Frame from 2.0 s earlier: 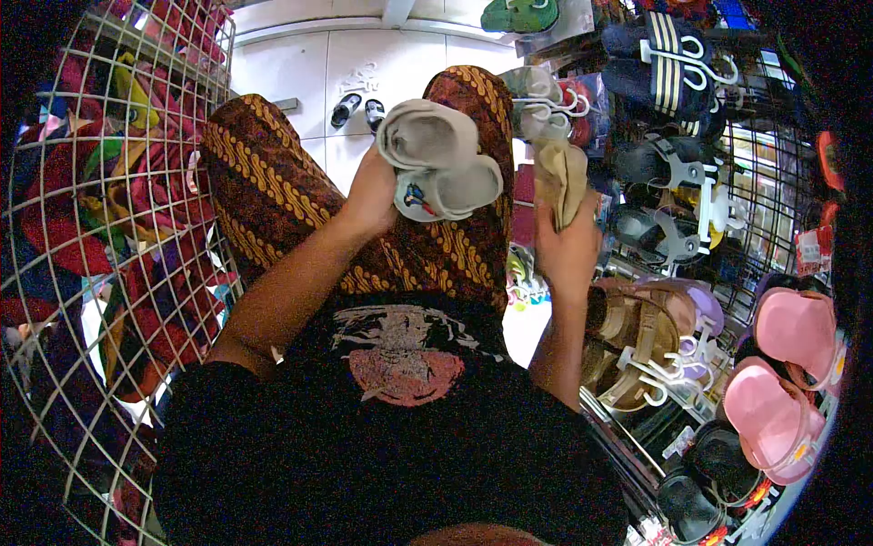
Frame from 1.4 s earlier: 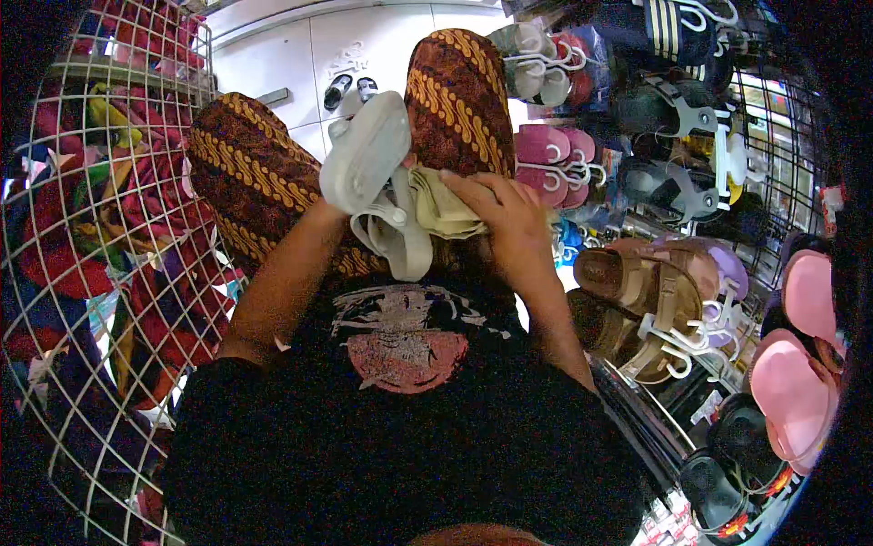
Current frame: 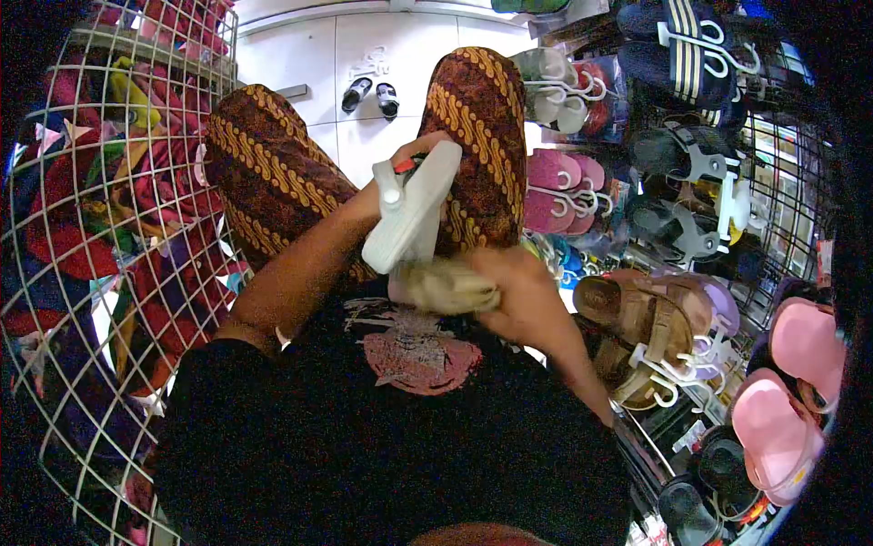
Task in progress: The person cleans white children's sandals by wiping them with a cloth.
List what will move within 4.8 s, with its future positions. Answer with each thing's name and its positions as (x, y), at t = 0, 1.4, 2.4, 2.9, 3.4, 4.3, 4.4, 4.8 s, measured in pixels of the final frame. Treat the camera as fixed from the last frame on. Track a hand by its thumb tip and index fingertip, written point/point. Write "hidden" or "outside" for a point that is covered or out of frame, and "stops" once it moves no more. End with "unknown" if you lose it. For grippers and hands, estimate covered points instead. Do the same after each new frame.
pair of white children's clog sandals: (412, 216) (441, 181) (437, 203) (441, 197) (442, 201) (434, 182) (438, 172) outside
beige cleaning cloth: (447, 287) (527, 210) (507, 210) (501, 217) (490, 212) (496, 182) (524, 169) (573, 117)
left hand: (434, 181)/(447, 150) (427, 128)/(427, 123) (445, 135)/(452, 144) (457, 154)/(454, 140) (462, 159)/(455, 145) (427, 143)/(428, 135) (416, 129)/(420, 122) outside
right hand: (478, 303)/(461, 263) (520, 234)/(534, 213) (528, 230)/(526, 186) (532, 242)/(505, 191) (528, 232)/(499, 190) (505, 212)/(511, 155) (509, 189)/(524, 140) (549, 130)/(547, 118)

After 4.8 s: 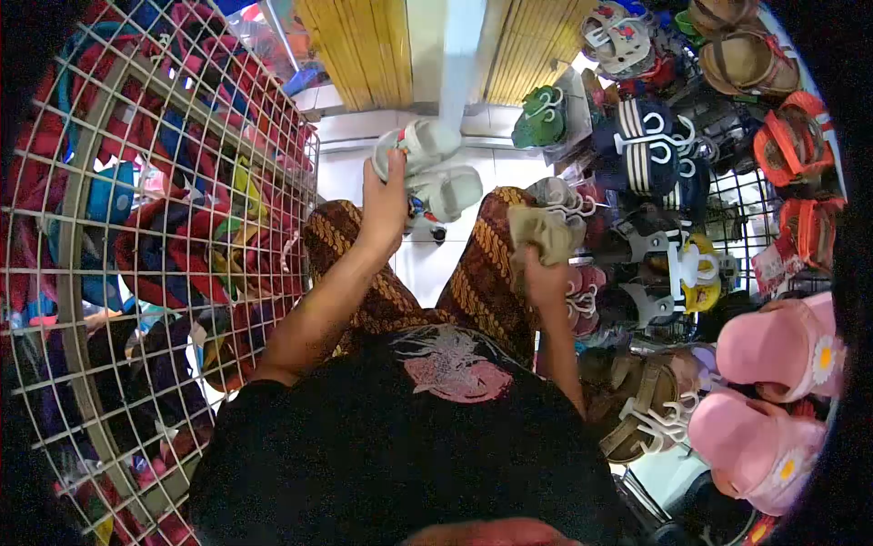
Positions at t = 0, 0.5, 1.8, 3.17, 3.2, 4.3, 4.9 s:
pair of white children's clog sandals: (428, 169) (449, 206) (459, 224) (445, 303) (448, 303) (457, 312) (467, 324)
beige cleaning cloth: (540, 235) (494, 257) (494, 260) (496, 278) (499, 278) (494, 343) (491, 348)
left hand: (398, 152)/(399, 156) (419, 198)/(413, 185) (445, 207)/(440, 192) (446, 265)/(452, 280) (446, 265)/(454, 280) (447, 299)/(460, 295) (452, 310)/(471, 291)
right hand: (523, 246)/(523, 238) (492, 268)/(507, 256) (502, 275)/(513, 255) (490, 290)/(505, 266) (489, 291)/(504, 265) (499, 365)/(497, 328) (505, 371)/(493, 332)

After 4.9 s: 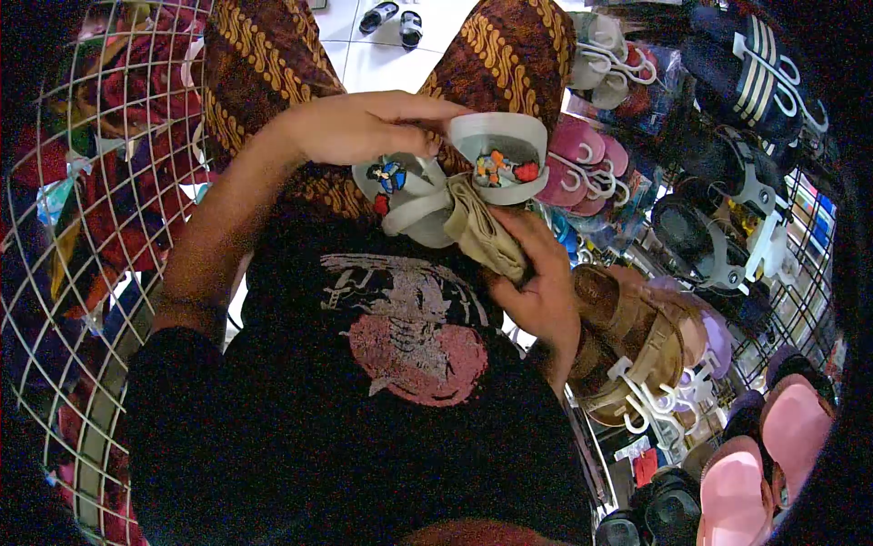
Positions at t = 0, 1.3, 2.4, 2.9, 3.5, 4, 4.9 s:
pair of white children's clog sandals: (450, 177) (459, 167) (469, 167) (458, 160) (479, 167) (464, 160) (460, 89)
beige cleaning cloth: (483, 229) (519, 215) (537, 192) (557, 205) (525, 207) (544, 198) (540, 174)
left hand: (427, 149)/(468, 121) (467, 134)/(427, 157) (472, 159)/(450, 178) (446, 153)/(438, 147) (509, 178)/(499, 87) (486, 151)/(468, 108) (398, 8)/(460, 30)
right hand: (497, 272)/(493, 203) (500, 242)/(528, 219) (524, 209)/(535, 184) (538, 215)/(564, 187) (512, 234)/(540, 196) (524, 225)/(550, 195) (524, 185)/(534, 171)

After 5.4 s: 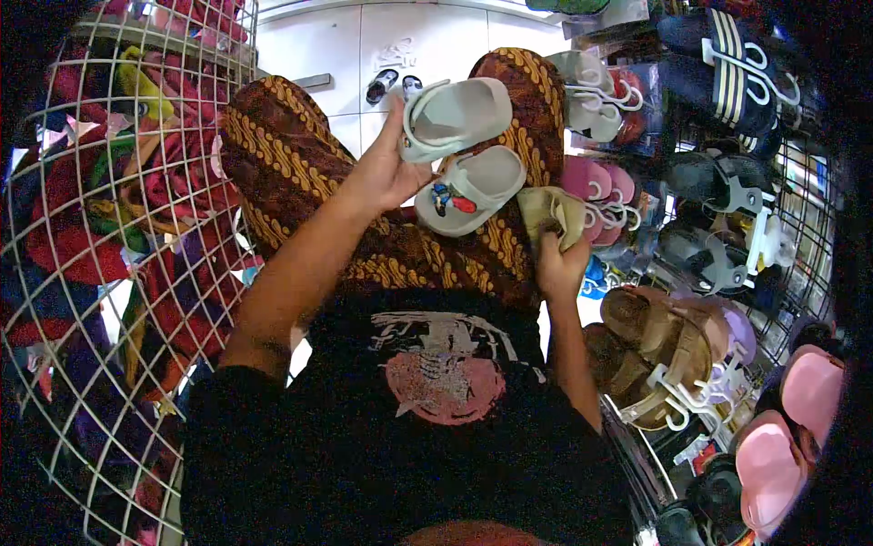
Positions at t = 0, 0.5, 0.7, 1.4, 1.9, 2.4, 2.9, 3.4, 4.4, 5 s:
pair of white children's clog sandals: (462, 154) (473, 184) (487, 202) (537, 226) (534, 226) (528, 221) (529, 224) (530, 221) stops
beige cleaning cloth: (551, 216) (555, 229) (590, 241) (553, 256) (557, 256) (574, 233) (581, 194) (605, 193) (595, 226) (562, 248)
left hand: (390, 100)/(447, 102) (437, 129)/(468, 133) (463, 148)/(486, 141) (514, 291)/(552, 200) (518, 284)/(540, 188) (515, 283)/(525, 177) (511, 281)/(544, 209) (512, 278)/(542, 223) (515, 278)/(529, 207) (520, 276)/(528, 205)
right hand: (550, 233)/(553, 216) (546, 243)/(562, 216) (569, 247)/(585, 225) (546, 275)/(571, 271) (553, 266)/(575, 265) (563, 241)/(584, 238) (577, 214)/(596, 201) (595, 207)/(616, 198) (587, 237)/(607, 228) (569, 255)/(583, 234)

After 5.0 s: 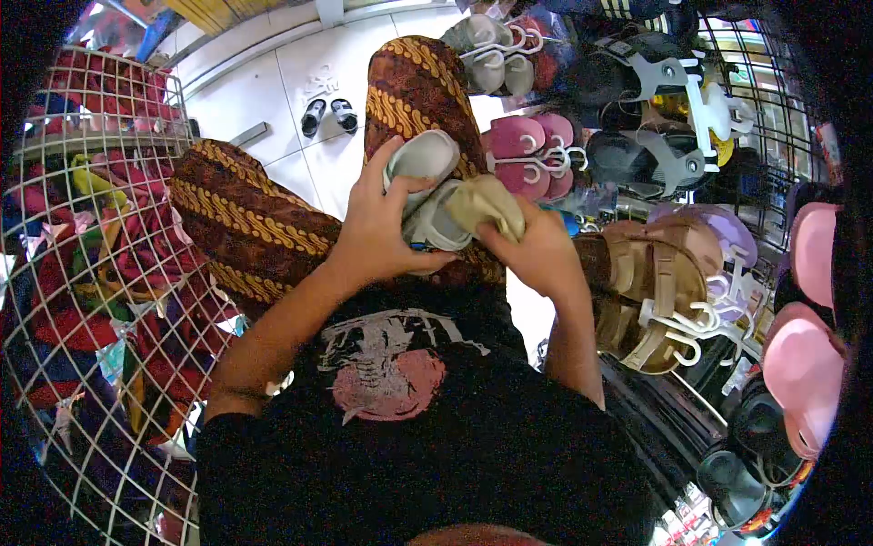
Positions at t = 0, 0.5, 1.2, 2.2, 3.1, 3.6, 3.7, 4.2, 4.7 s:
pair of white children's clog sandals: (428, 190) (431, 196) (407, 230) (235, 83) (255, 75) (274, 83) (271, 82) (262, 78) (275, 78)
beige cleaning cloth: (487, 207) (495, 178) (449, 214) (305, 73) (334, 70) stops
left hand: (446, 248)/(425, 176) (444, 256)/(436, 212) (408, 277)/(408, 242) (276, 93)/(260, 88) (291, 87)/(273, 83) (312, 99)/(293, 89) (303, 98)/(286, 90) (293, 97)/(275, 87) (307, 95)/(289, 84)
right hand: (494, 211)/(507, 186) (483, 186)/(503, 179) (484, 234)/(469, 188) (285, 66)/(307, 68) (309, 50)/(328, 67) (312, 53)/(328, 76) (312, 50)/(324, 74) (314, 43)/(328, 71) (309, 51)/(331, 69)

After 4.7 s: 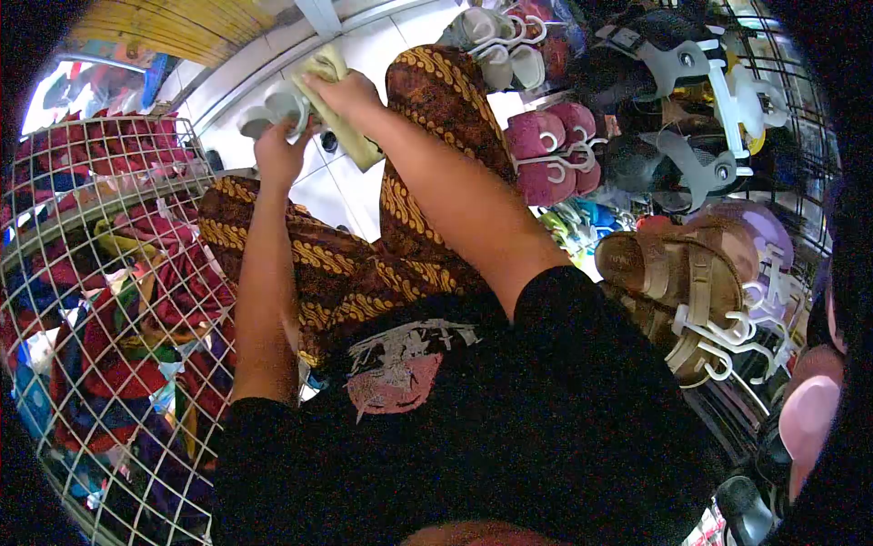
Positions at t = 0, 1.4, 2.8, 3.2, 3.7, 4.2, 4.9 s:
pair of white children's clog sandals: (276, 113) (306, 145) (312, 134) (303, 131) (275, 118) (280, 123) (295, 126)
beige cleaning cloth: (334, 100) (332, 97) (340, 101) (336, 101) (336, 93) (329, 107) (304, 114)
left hand: (312, 125)/(292, 116) (290, 125)/(292, 138) (310, 141)/(307, 143) (305, 135)/(303, 137) (233, 119)/(264, 94) (233, 123)/(265, 97) (264, 107)/(290, 90)
right hand: (302, 81)/(332, 93) (300, 69)/(338, 81) (307, 73)/(336, 83) (302, 74)/(327, 79) (309, 71)/(347, 52) (312, 84)/(320, 63) (280, 109)/(282, 74)

